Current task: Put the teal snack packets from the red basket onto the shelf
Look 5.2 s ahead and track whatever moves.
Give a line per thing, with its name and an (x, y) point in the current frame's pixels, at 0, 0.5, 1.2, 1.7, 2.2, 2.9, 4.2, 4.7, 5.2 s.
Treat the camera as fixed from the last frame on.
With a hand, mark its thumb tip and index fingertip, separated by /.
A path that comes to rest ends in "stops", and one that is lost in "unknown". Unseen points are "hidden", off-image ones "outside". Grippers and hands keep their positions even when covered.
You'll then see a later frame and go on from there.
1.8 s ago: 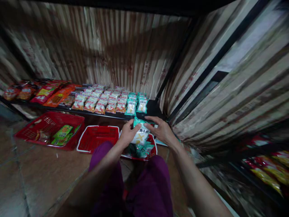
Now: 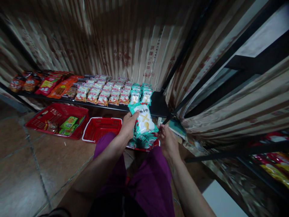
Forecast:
teal snack packet: (144, 119) (143, 121) (143, 122) (144, 123) (148, 124) (150, 120) (147, 138) (149, 137) (142, 128)
left hand: (141, 110)/(140, 112) (137, 111)/(138, 113) (138, 112)/(138, 112) (140, 113)/(139, 113) (145, 116)/(143, 114) (148, 118)/(144, 113) (148, 129)/(150, 129) (150, 131)/(151, 132) (142, 121)/(143, 122)
right hand: (165, 124)/(160, 125) (147, 131)/(150, 134) (152, 131)/(153, 132) (151, 135)/(153, 138) (153, 137)/(154, 140) (153, 136)/(154, 139) (153, 123)/(154, 124) (152, 117)/(153, 120) (151, 128)/(149, 127)

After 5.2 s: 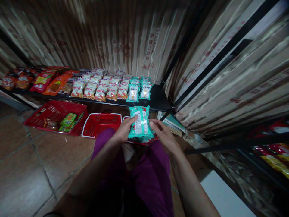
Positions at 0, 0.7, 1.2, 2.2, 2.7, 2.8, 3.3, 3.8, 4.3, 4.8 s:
teal snack packet: (140, 124) (139, 120) (141, 121) (141, 120) (143, 124) (143, 123) (147, 121) (144, 123) (146, 121) (151, 100)
left hand: (140, 116)/(141, 117) (138, 113)/(139, 116) (137, 114)/(139, 115) (142, 118)/(139, 116) (138, 118)/(140, 116) (138, 118)/(140, 116) (138, 120)/(136, 116) (143, 124)/(141, 122) (143, 124)/(139, 119) (148, 103)/(145, 98)
right hand: (150, 123)/(148, 122) (144, 129)/(146, 125) (142, 132)/(147, 125) (145, 135)/(146, 120) (134, 135)/(148, 120) (135, 134)/(147, 120) (149, 129)/(148, 122) (148, 132)/(147, 127) (147, 127)/(147, 124) (151, 105)/(152, 103)

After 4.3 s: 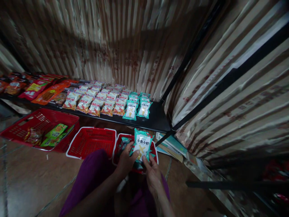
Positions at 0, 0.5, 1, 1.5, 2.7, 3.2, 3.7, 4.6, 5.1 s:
teal snack packet: (142, 146) (149, 120) (148, 113) (147, 114) stops
left hand: (139, 151)/(135, 143) (146, 124)/(143, 117) (144, 118)/(142, 111) (143, 119)/(142, 112) (145, 119)/(147, 112) stops
right hand: (143, 156)/(143, 149) (149, 126)/(150, 123) (148, 118)/(149, 118) (148, 118)/(148, 118) (148, 119)/(150, 118) (155, 115)/(156, 114) (157, 104)/(152, 104) (157, 99)/(152, 102) unknown

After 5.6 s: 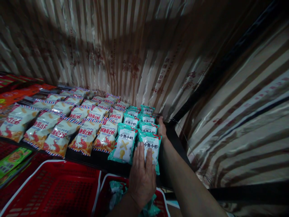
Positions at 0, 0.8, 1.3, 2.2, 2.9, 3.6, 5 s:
teal snack packet: (149, 151) (149, 151) (149, 149) (148, 150) (152, 144) stops
left hand: (151, 165)/(151, 150) (152, 165)/(150, 148) (152, 164)/(150, 147) (128, 175)/(128, 156) (105, 152)/(106, 137) (104, 153)/(107, 137) (117, 155)/(114, 139)
right hand: (161, 115)/(153, 118) (161, 116)/(152, 118) (168, 132)/(156, 132) (151, 175)/(153, 152) (108, 124)/(110, 118) (109, 116)/(109, 117) (111, 116)/(111, 119)

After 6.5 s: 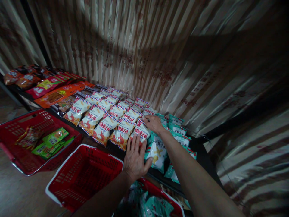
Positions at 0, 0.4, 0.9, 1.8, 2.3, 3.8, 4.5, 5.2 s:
teal snack packet: (189, 158) (189, 158) (189, 158) (189, 158) (189, 158) (189, 158) (183, 166) (182, 164)
left hand: (152, 158)/(146, 141) (151, 159)/(147, 141) (150, 158)/(147, 140) (147, 156)/(149, 143) (149, 157)/(150, 144) (150, 163)/(149, 146) (180, 192)/(180, 173) (182, 194)/(179, 174)
right hand: (144, 118)/(144, 121) (150, 112)/(149, 113) (150, 108)/(148, 108) (156, 158)/(160, 149) (160, 147)/(165, 140) (185, 183)/(197, 173) (186, 180)/(190, 169) (181, 175)/(187, 164)

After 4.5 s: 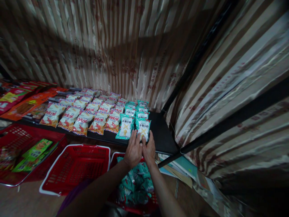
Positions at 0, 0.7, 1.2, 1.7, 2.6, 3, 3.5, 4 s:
left hand: (141, 144)/(140, 134) (140, 145)/(140, 135) (131, 151)/(132, 140) (106, 137)/(108, 128) (86, 128)/(81, 120) (88, 126)/(78, 119) (89, 127)/(81, 119) (88, 126)/(81, 119)
right hand: (144, 137)/(150, 131) (142, 135)/(148, 129) (140, 136)/(148, 129) (113, 139)/(116, 128) (91, 124)/(93, 117) (93, 109)/(95, 103) (95, 102)/(94, 98) (94, 103)/(94, 99)

